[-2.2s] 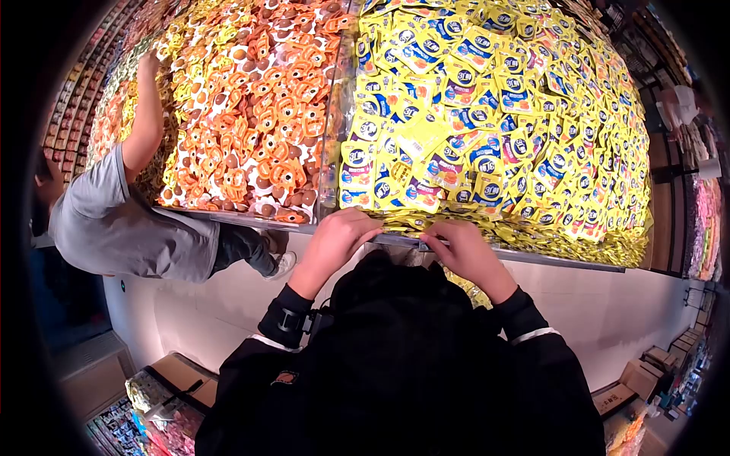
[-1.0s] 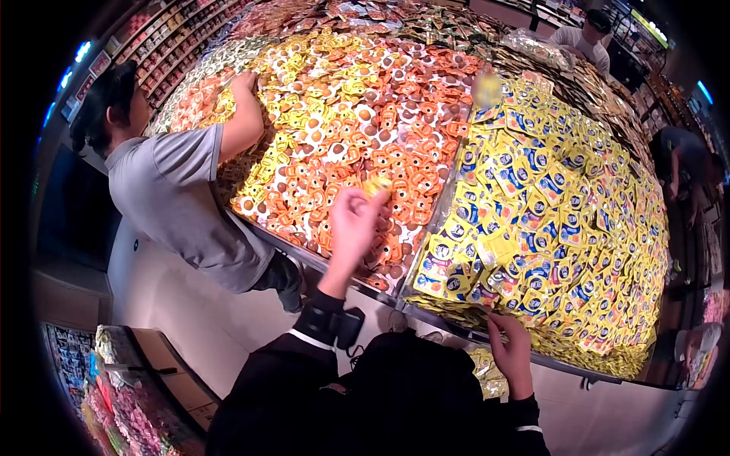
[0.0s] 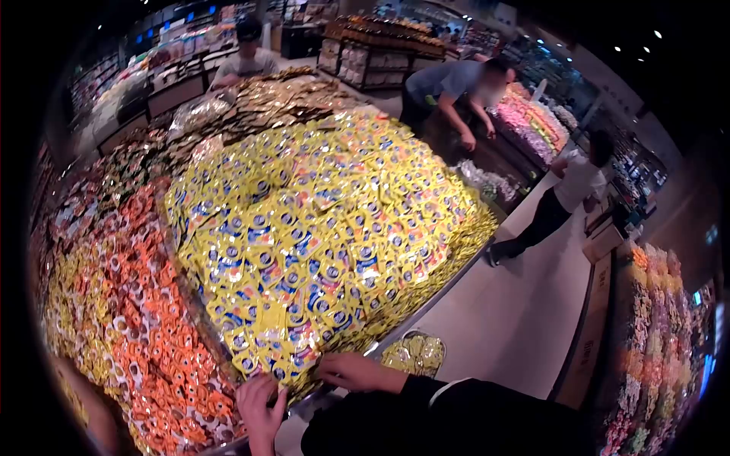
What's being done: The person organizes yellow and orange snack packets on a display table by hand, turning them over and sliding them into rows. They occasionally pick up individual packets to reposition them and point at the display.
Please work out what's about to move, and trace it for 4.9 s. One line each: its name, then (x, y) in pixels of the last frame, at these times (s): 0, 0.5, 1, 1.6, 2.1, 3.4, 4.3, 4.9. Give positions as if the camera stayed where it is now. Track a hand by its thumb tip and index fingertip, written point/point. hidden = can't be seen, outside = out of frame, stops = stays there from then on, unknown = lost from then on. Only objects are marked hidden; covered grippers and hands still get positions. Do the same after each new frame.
yellow and blue snack packet: (267, 324) (267, 324) (267, 324) (267, 324) (267, 324) (271, 327) (291, 321) (299, 321)
left hand: (280, 389)/(272, 378) (296, 405)/(287, 393) (288, 411)/(282, 401) (274, 411)/(267, 409) (266, 403)/(262, 403) (264, 377)/(254, 365) (293, 349)/(286, 338) (263, 366)/(259, 359)
right hand: (323, 378)/(318, 371) (329, 376)/(322, 371) (335, 375)/(335, 370) (320, 370)/(316, 364) (287, 383)/(278, 376) (296, 344)/(285, 330) (293, 310)/(288, 311) (301, 312)/(296, 302)

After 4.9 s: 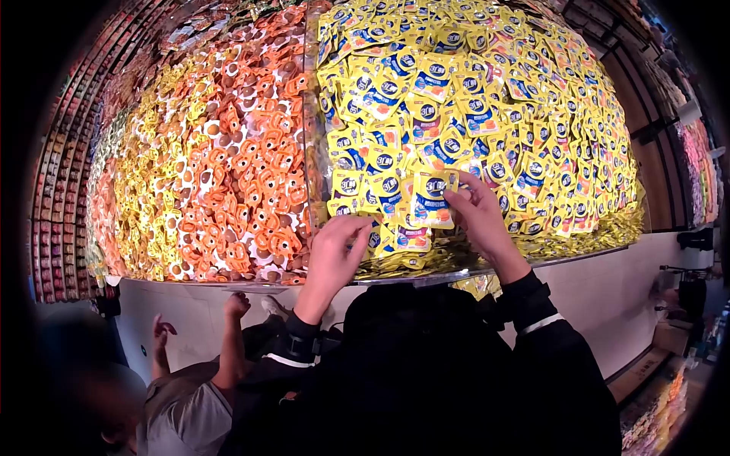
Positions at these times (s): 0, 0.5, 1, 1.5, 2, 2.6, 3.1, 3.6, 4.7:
yellow and blue snack packet: (433, 198) (496, 260) (524, 284) (513, 270) (461, 256) (457, 260) (439, 266) (436, 268) (454, 266)
left hand: (363, 226)/(363, 217) (439, 276)/(442, 255) (491, 317)/(487, 294) (434, 278)/(429, 270) (418, 289)/(420, 274) (418, 272)/(416, 269) (419, 271)/(419, 268) (424, 272)/(423, 264) (438, 275)/(434, 268)
right hand: (443, 189)/(442, 176) (500, 234)/(509, 232) (527, 221)/(533, 249) (524, 249)/(517, 238) (483, 255)/(480, 245) (470, 257)/(464, 247) (454, 270)/(444, 255) (450, 268)/(444, 261) (461, 272)/(452, 265)

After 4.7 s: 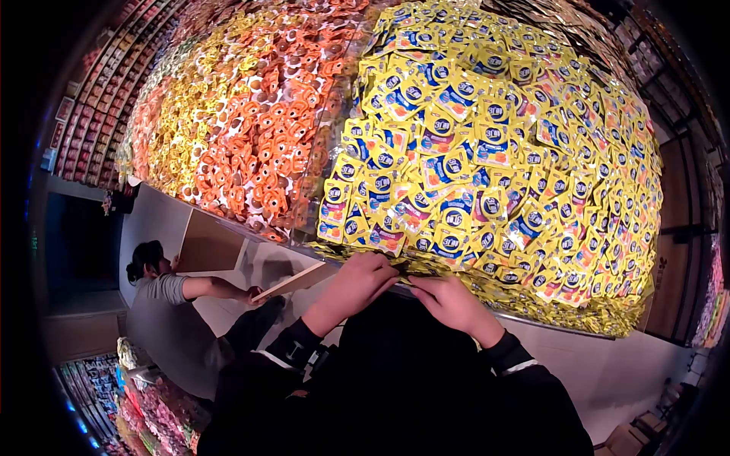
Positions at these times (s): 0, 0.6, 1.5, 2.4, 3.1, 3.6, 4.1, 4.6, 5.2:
yellow and blue snack packet: hidden hidden (396, 145) (503, 246) (439, 296) (416, 287) (413, 286) (413, 285) (423, 281)
yellow and blue snack packet: hidden hidden (376, 149) (395, 149) (410, 194) stops
left hand: (393, 282)/(393, 274) (393, 280)/(393, 271) (390, 160)/(382, 145) (382, 135)/(376, 129) (390, 241)/(393, 222) (397, 282)/(412, 275) (401, 284)/(411, 276) (404, 287)/(411, 279) (399, 281)/(408, 275)
right hand: (414, 288)/(410, 278) (385, 161)/(402, 147) (399, 140)/(408, 134) (500, 260)/(517, 231) (444, 301)/(436, 282) (426, 299)/(422, 283) (417, 297)/(420, 285) (419, 294)/(418, 280) (431, 287)/(432, 281)

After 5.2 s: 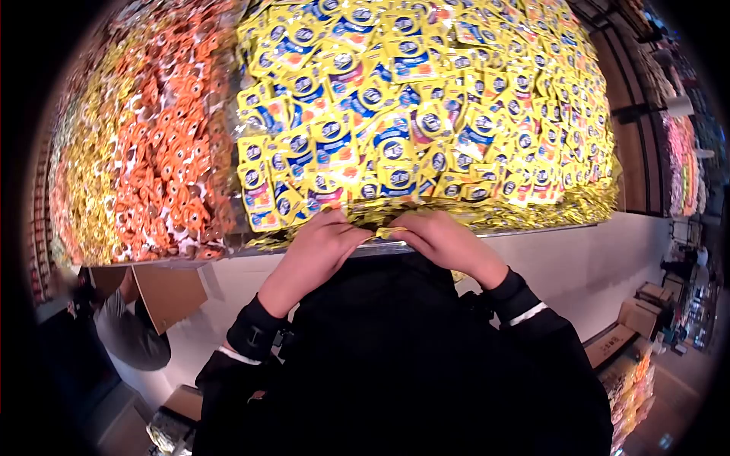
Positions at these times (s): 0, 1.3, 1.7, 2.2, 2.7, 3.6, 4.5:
yellow and blue snack packet: (386, 233) (389, 242) (405, 228) (403, 232) (402, 223) (398, 226) (396, 236)
left hand: (358, 243)/(366, 232) (362, 243)/(364, 233) (358, 245)/(360, 237) (369, 261)/(372, 239) (363, 260)/(367, 239) stops
right hand: (397, 236)/(395, 228) (410, 247)/(403, 235) (421, 231)/(419, 216) (412, 234)/(408, 220) (409, 232)/(411, 212) (409, 228)/(407, 207) (409, 240)/(391, 232)

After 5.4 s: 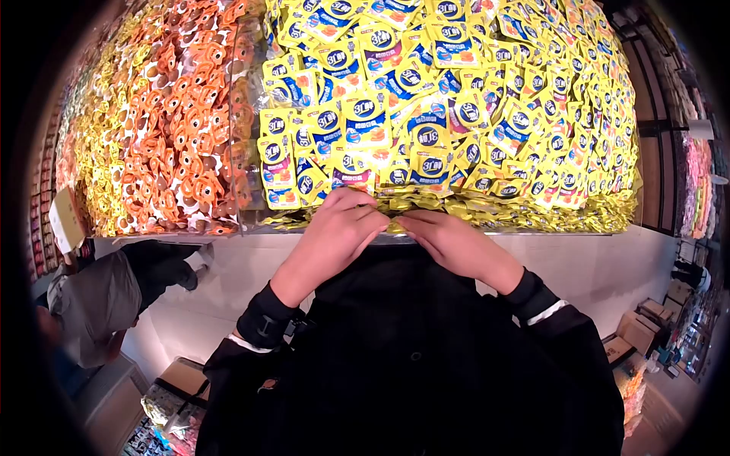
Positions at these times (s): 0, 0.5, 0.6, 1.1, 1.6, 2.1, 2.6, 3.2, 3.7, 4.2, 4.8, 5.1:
yellow and blue snack packet: (366, 120) (366, 120) (366, 120) (366, 120) (365, 119) (441, 154) (476, 241) (481, 227) (447, 228) (437, 231) (433, 230) (430, 227)
left hand: (378, 229)/(382, 217) (393, 234)/(389, 222) (392, 235)/(389, 223) (391, 232)/(390, 224) (395, 228)/(390, 226) (399, 231)/(395, 221) (416, 236)/(417, 222) (430, 238)/(426, 221) (431, 240)/(427, 225) (423, 240)/(419, 222) (422, 239)/(420, 220) (419, 235)/(421, 216)
right hand: (414, 235)/(397, 221) (409, 233)/(410, 221) (409, 230)/(410, 223) (414, 233)/(405, 218) (364, 130)/(391, 94) (437, 158)/(454, 143) (480, 245)/(476, 229) (490, 233)/(480, 217) (470, 233)/(459, 217) (473, 241)/(457, 220) (462, 242)/(445, 220) (455, 240)/(445, 222)

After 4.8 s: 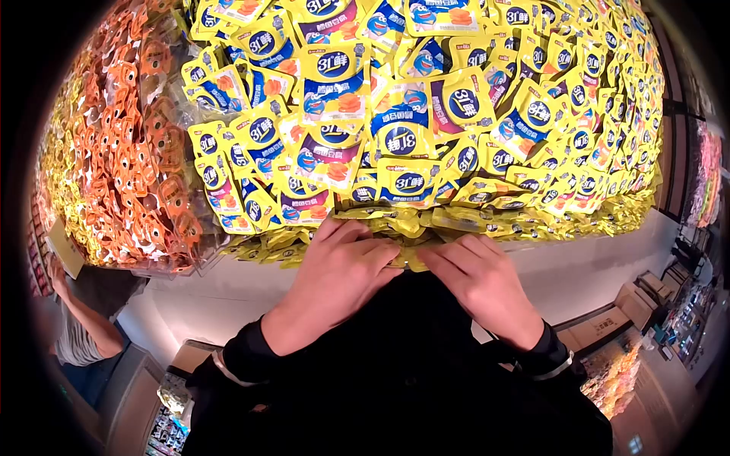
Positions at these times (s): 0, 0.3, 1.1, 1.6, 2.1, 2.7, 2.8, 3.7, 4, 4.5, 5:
left hand: (397, 272)/(395, 248) (393, 268)/(396, 244) (400, 252)/(382, 247) (379, 259)/(377, 221) (378, 281)/(392, 243) (380, 266)/(366, 230) (386, 263)/(373, 228) (224, 235)/(211, 217) (226, 208)/(216, 190) (255, 215)/(212, 178) (226, 185)/(229, 171)
right hand: (447, 275)/(427, 250) (438, 271)/(427, 252) (446, 247)/(448, 236) (440, 229)/(445, 212) (441, 251)/(440, 232) (396, 280)/(382, 265) (401, 268)/(385, 249) (536, 272)/(548, 256) (549, 289)/(578, 273) (533, 311)/(561, 304) (547, 298)/(587, 284)

